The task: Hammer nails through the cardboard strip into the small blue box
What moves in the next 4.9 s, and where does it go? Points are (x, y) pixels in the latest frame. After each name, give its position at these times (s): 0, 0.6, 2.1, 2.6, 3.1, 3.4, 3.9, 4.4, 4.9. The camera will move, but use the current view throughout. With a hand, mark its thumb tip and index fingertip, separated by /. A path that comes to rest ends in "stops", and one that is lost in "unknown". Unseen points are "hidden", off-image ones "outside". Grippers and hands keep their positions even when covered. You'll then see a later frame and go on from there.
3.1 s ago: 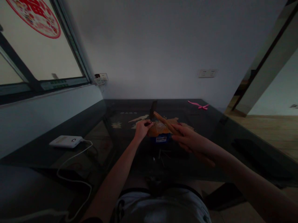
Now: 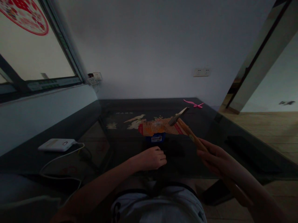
wooden-handled hammer: (197, 143) (194, 138) (173, 127) (172, 130) (173, 130) (173, 131) (181, 133) (178, 134) (179, 139)
small metal nail: hidden (153, 120) (152, 124) stops
left hand: (162, 163)/(162, 164) (153, 121)/(153, 121) (152, 123)/(152, 122) (152, 124)/(151, 122) (152, 124)/(152, 122) (152, 124)/(151, 122) (149, 122)/(150, 118) (151, 124)/(152, 121) (150, 123)/(151, 122)
right hand: (196, 151)/(192, 139) (193, 146)/(189, 135) (171, 136)/(167, 128) (171, 138)/(167, 130) (172, 139)/(167, 130) (172, 140)/(168, 130) (181, 142)/(176, 129) (177, 144)/(173, 131) (179, 148)/(175, 138)

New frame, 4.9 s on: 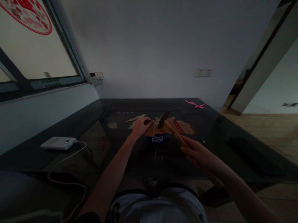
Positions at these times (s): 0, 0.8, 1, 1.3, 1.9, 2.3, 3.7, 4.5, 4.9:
wooden-handled hammer: (181, 140) (181, 140) (181, 140) (181, 140) (180, 140) (174, 129) (175, 130) (169, 131) (170, 131)
right hand: (180, 148)/(176, 138) (180, 150)/(176, 138) (180, 150)/(177, 138) (180, 149)/(177, 138) (180, 148)/(176, 138) (172, 138)/(168, 129) (173, 138)/(169, 128) (167, 139)/(162, 130) (168, 139)/(162, 131)

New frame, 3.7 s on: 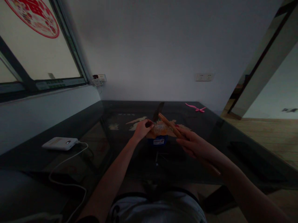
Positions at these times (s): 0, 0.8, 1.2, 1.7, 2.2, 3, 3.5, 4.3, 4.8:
wooden-handled hammer: (177, 133) (171, 133) (172, 133) (172, 133) (171, 135) (176, 132) (175, 134) (189, 135) (206, 159)
left hand: (152, 126)/(153, 124) (152, 125)/(151, 125) (152, 126)/(152, 125) (152, 126)/(152, 125) (152, 126)/(152, 125) (154, 125)/(154, 125) (155, 126)/(154, 126) (156, 128)/(157, 126) (165, 159)/(166, 159)
right hand: (175, 140)/(171, 131) (169, 141)/(164, 133) (170, 141)/(164, 133) (170, 141)/(165, 133) (170, 142)/(165, 134) (174, 140)/(169, 131) (174, 141)/(169, 132) (189, 147)/(185, 134) (208, 173)/(198, 158)

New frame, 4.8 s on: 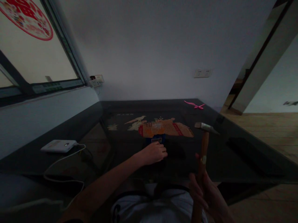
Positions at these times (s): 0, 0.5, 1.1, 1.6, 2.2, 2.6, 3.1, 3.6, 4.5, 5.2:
wooden-handled hammer: (203, 157) (206, 160) (194, 153) (181, 131) (174, 128) (175, 129) (175, 131) stops
small metal nail: hidden (165, 143) (153, 122) (154, 123) (153, 124) stops
left hand: (163, 158)/(164, 158) (163, 143)/(164, 143) (153, 122)/(152, 121) (153, 124)/(153, 123) (153, 124)/(153, 124) stops
right hand: (205, 171)/(195, 156) (206, 171)/(200, 157) (191, 167)/(190, 153) (179, 142)/(177, 130) (174, 136)/(166, 127) (175, 138)/(167, 128) stops

